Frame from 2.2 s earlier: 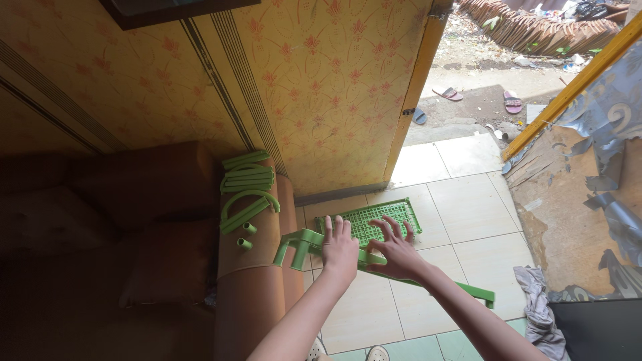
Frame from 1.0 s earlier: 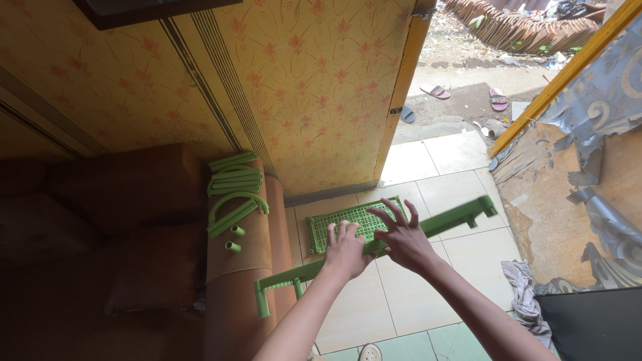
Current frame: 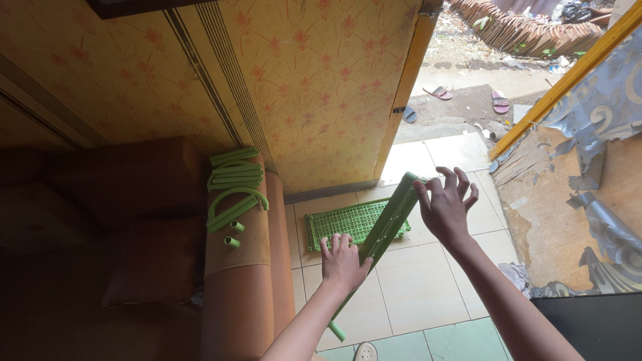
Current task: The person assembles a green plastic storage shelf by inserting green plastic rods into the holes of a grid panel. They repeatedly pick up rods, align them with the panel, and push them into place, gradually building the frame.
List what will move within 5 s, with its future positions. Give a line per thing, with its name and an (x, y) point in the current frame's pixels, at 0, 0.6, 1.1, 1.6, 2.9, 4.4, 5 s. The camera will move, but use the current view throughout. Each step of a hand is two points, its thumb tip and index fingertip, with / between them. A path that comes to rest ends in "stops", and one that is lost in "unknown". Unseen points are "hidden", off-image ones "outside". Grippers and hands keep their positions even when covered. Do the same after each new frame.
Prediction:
green plastic grid panel: (376, 243) (363, 212) (337, 230) (323, 247) (284, 249) (436, 186) (426, 172)
short green plastic tube: (237, 227) (237, 227) (237, 227) (237, 227) (251, 219) (470, 184) (465, 159)
left hand: (371, 261)/(352, 252) (357, 243)/(345, 222) (341, 251)/(345, 225) (332, 260)/(329, 245) (295, 275)/(290, 263) (440, 205)/(437, 193) (443, 184)/(442, 165)
right hand: (416, 185)/(424, 192) (367, 236)/(376, 232) (352, 243)/(358, 236) (335, 256)/(341, 250) (267, 226)/(258, 217) (459, 202)/(452, 188) (458, 183)/(453, 170)

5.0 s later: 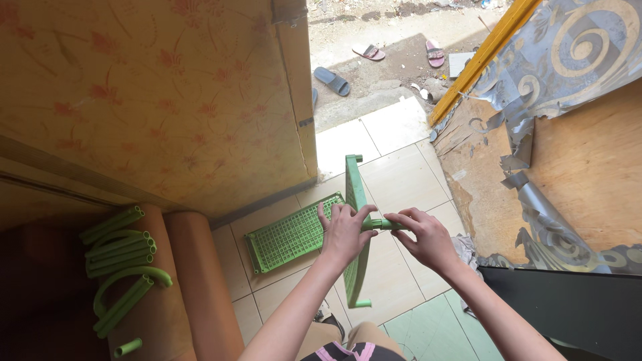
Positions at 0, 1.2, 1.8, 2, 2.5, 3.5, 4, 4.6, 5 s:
green plastic grid panel: (356, 221) (380, 175) (383, 170) (383, 169) (384, 170) (375, 168) (384, 171) (395, 171) (385, 165)
short green plastic tube: (391, 225) (420, 179) (422, 174) (426, 177) (429, 176) (423, 184) (428, 185) (435, 192) (429, 186)
left hand: (377, 234)/(375, 207) (402, 204)/(399, 184) (404, 199)/(404, 176) (405, 200)/(405, 177) (407, 199)/(406, 176) (401, 201)/(400, 179) (406, 202)/(406, 180) (412, 209)/(411, 180) (403, 202)/(404, 177)
right hand: (394, 233)/(387, 216) (410, 198)/(407, 187) (413, 194)/(412, 180) (415, 198)/(412, 183) (418, 195)/(416, 181) (409, 196)/(413, 184) (416, 199)/(412, 187) (423, 209)/(418, 196) (418, 202)/(419, 184)

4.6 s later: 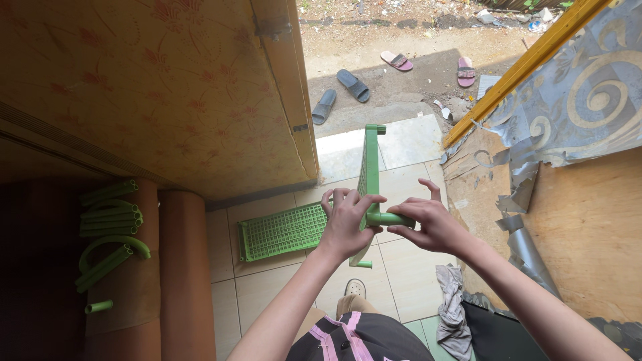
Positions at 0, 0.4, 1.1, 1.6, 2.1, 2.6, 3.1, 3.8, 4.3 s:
green plastic grid panel: (369, 188) (360, 179) (356, 189) (355, 188) (350, 207) (350, 192) (347, 209) (348, 202) (345, 204)
short green plastic tube: (392, 220) (385, 213) (385, 216) (382, 218) (381, 212) (380, 212) (374, 214) (376, 218) (375, 221)
left hand: (380, 229)/(384, 200) (372, 221)/(377, 195) (375, 228)/(379, 198) (370, 228)/(374, 201) (373, 225)/(369, 195) (372, 225)/(370, 196) (370, 228)/(364, 201) (369, 232)/(367, 206) (368, 233)/(367, 209)
right hand: (392, 231)/(390, 217) (388, 223)/(391, 205) (387, 222)/(386, 213) (382, 233)/(383, 202) (383, 221)/(383, 205) (383, 221)/(382, 208) (377, 223)/(374, 209) (377, 228)/(376, 215) (377, 229)/(376, 217)

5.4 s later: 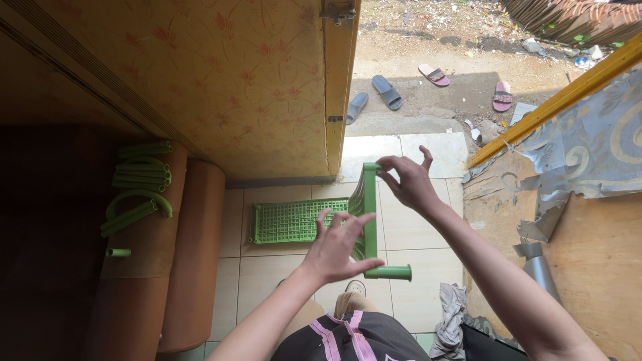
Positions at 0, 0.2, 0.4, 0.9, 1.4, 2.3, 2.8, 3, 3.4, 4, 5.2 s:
green plastic grid panel: (366, 216) (354, 235) (332, 235) (235, 255) (201, 268) (204, 262) (234, 274) (249, 277) (324, 293) (357, 262) (364, 215)
short green plastic tube: (391, 273) (376, 287) (354, 293) (256, 311) (222, 312) (223, 304) (245, 326) (259, 336) (341, 355) (356, 319) (340, 272)
short green plastic tube: (118, 253) (118, 253) (118, 253) (118, 253) (118, 253) (158, 239) (185, 230) (202, 234) (286, 273) (375, 270) (415, 206)
left hand: (378, 260)/(370, 216) (350, 218)/(331, 188) (321, 208)/(316, 190) (218, 239)/(219, 215) (169, 261)/(165, 241) (172, 255)/(171, 240) (219, 232)/(218, 215) (239, 234)/(240, 219) (316, 275)/(317, 259) (381, 278)/(389, 260) (387, 208)/(403, 200)
right hand: (379, 174)/(379, 166) (357, 194)/(357, 185) (332, 202)/(331, 194) (249, 225)/(245, 215) (209, 244)/(206, 238) (216, 245)/(212, 238) (252, 248)/(253, 239) (270, 252)/(272, 241) (344, 258)/(345, 246) (389, 225)/(395, 214) (409, 213)/(417, 204)

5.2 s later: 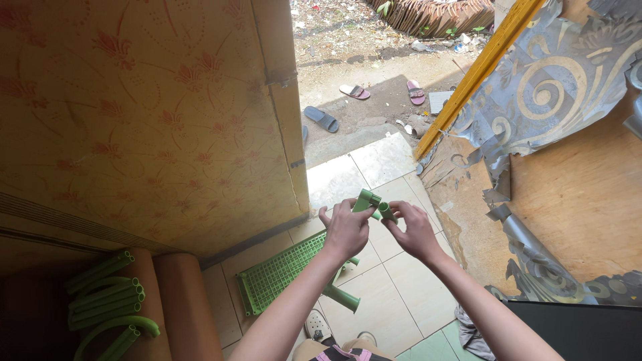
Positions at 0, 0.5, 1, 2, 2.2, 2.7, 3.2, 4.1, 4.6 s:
green plastic grid panel: (346, 236) (381, 235) (384, 236) (372, 251) (369, 252) (369, 252) (367, 251) (372, 251) (362, 237)
short green plastic tube: (344, 298) (403, 286) (409, 288) (400, 294) (396, 294) (398, 296) (392, 296) (401, 294) (384, 289)
short green plastic tube: (387, 213) (418, 189) (415, 193) (395, 199) (394, 199) (392, 201) stops
left hand: (364, 222)/(374, 210) (395, 213)/(389, 190) (402, 218)/(389, 180) (384, 220)/(367, 189) (383, 219)/(365, 190) (383, 220)/(365, 193) (381, 219)/(365, 193) (381, 218)/(367, 195) (378, 220)/(370, 196)
right hand: (383, 220)/(387, 209) (413, 199)/(413, 184) (413, 203)/(414, 189) (392, 207)/(395, 196) (391, 211)/(392, 193) (392, 210)/(391, 199) (389, 209)/(390, 201) (389, 209)/(391, 198) (389, 211)/(390, 204)

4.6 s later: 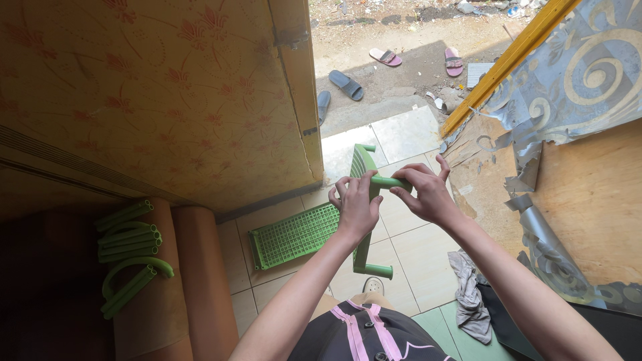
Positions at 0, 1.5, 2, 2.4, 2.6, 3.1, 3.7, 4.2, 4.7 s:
green plastic grid panel: (361, 216) (360, 227) (360, 228) (364, 227) (367, 226) (370, 209) (370, 213) (357, 216) (342, 229)
short green plastic tube: (378, 271) (377, 278) (379, 278) (393, 276) (402, 267) (439, 212) (426, 188) (384, 175) (353, 184)
short green plastic tube: (393, 183) (385, 184) (385, 184) (386, 184) (381, 176) (359, 162) (335, 187) (313, 210) (307, 262)
left hand: (380, 199)/(374, 172) (372, 199)/(363, 175) (372, 199)/(362, 175) (377, 202)/(364, 178) (378, 196)/(359, 175) (363, 192)/(341, 170) (361, 215)/(355, 209) (355, 226)/(341, 219) (356, 230)/(340, 218)
right hand: (393, 191)/(395, 182) (399, 196)/(397, 177) (399, 196)/(396, 177) (389, 198)/(396, 173) (374, 213)/(387, 202) (376, 204)/(379, 194) (371, 214)/(370, 207) (382, 212)/(373, 200) (361, 220)/(349, 220)

